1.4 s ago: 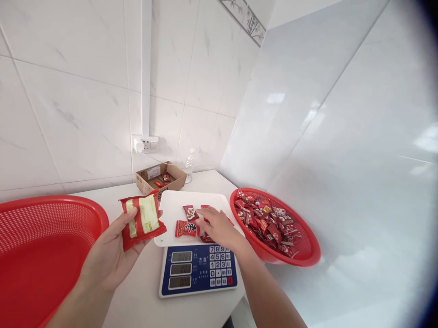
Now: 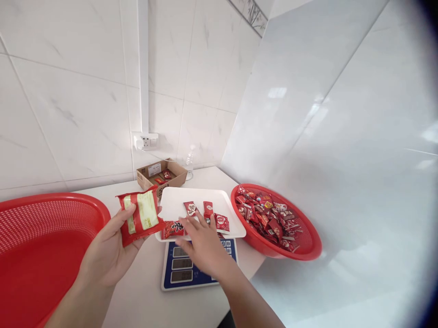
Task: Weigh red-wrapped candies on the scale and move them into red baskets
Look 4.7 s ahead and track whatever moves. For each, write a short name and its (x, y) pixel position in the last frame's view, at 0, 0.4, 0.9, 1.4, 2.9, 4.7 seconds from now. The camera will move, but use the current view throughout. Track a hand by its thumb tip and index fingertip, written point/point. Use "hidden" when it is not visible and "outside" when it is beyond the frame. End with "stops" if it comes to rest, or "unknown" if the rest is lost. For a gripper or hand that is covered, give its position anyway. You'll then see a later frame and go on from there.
large red snack packet with yellow back label: (140, 215) (140, 215) (140, 215) (140, 215) (248, 244) (258, 225)
left hand: (137, 206)/(142, 194) (136, 206)/(141, 193) (135, 205)/(141, 194) (137, 206)/(142, 196) (189, 251)/(196, 227) (127, 237)/(124, 220)
right hand: (176, 238)/(177, 217) (185, 214)/(185, 204) (206, 205)/(202, 200) (212, 222)/(205, 218) (244, 248)/(240, 226) (257, 226)/(257, 217)

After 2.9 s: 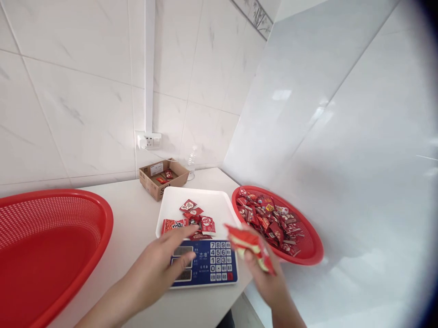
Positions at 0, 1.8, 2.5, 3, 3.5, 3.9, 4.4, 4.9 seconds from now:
large red snack packet with yellow back label: (249, 246) (259, 228) stops
small red and white candy: (188, 206) (188, 206) (192, 205) (193, 192) (124, 239) stops
small red candy with round emblem: (195, 214) (195, 214) (195, 214) (195, 214) (195, 214) (201, 213) (152, 218) (77, 225)
left hand: (190, 251)/(197, 227) (129, 235)/(127, 217) (193, 206)/(189, 200) (193, 199)/(192, 192) (174, 209)/(172, 202) (200, 218)/(197, 211) unknown
right hand: (245, 250)/(241, 228) (258, 229)/(259, 220) stops

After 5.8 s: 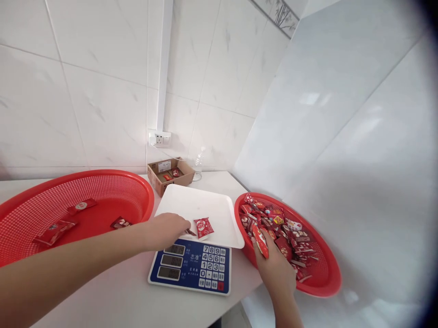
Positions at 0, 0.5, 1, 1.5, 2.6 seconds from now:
small dark red candy: (150, 219) (126, 215) stops
long dark red candy: (190, 231) (156, 230) (114, 228) (56, 225) (56, 225)
square red candy with white logo: (203, 227) (203, 227) (185, 210) (160, 206) (97, 194)
left hand: (182, 231)/(185, 236) (179, 227)/(198, 220) (178, 212)/(186, 210) (117, 207)/(115, 190) (189, 246)/(195, 226)

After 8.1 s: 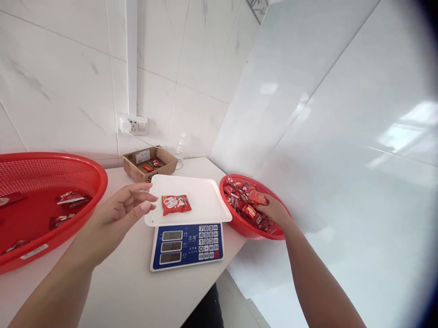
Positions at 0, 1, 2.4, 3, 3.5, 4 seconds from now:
flat red snack packet: hidden (162, 201) (175, 221) (206, 188) (200, 201) (200, 201)
small red and black candy: hidden (186, 207) hidden (198, 210) stops
gold and red candy: hidden hidden (165, 202) (139, 191) (127, 188) (113, 189)
left hand: (149, 201)/(150, 187) (160, 200)/(166, 194) (175, 211)/(173, 199) (150, 191)/(148, 184) (138, 188)/(135, 178) (124, 190)/(119, 172)

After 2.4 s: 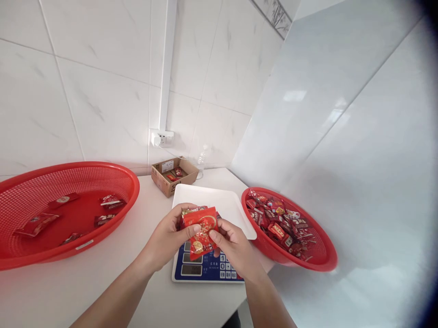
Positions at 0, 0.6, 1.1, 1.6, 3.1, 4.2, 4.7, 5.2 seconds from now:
flat red snack packet: (201, 231) (230, 200) (223, 213) stops
gold and red candy: (191, 211) (169, 199) (160, 196) (148, 195) (153, 217) hidden (206, 229) (206, 229)
left hand: (201, 221)/(198, 209) (179, 199)/(176, 193) (169, 197)/(166, 186) (160, 198)/(157, 182) (155, 199)/(166, 204) (201, 231)/(206, 233) (195, 227)/(192, 193) (135, 219)/(129, 185)
right hand: (208, 229)/(204, 230) (234, 207)/(231, 202) (264, 221)/(260, 215) (269, 236)/(268, 235) stops

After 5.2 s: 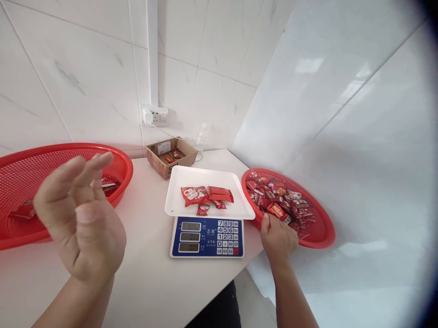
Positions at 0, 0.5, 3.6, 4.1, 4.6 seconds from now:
red plastic basket: (55, 191) (55, 191) hidden hidden outside
left hand: (98, 203)/(86, 160) (115, 200)/(98, 166) unknown

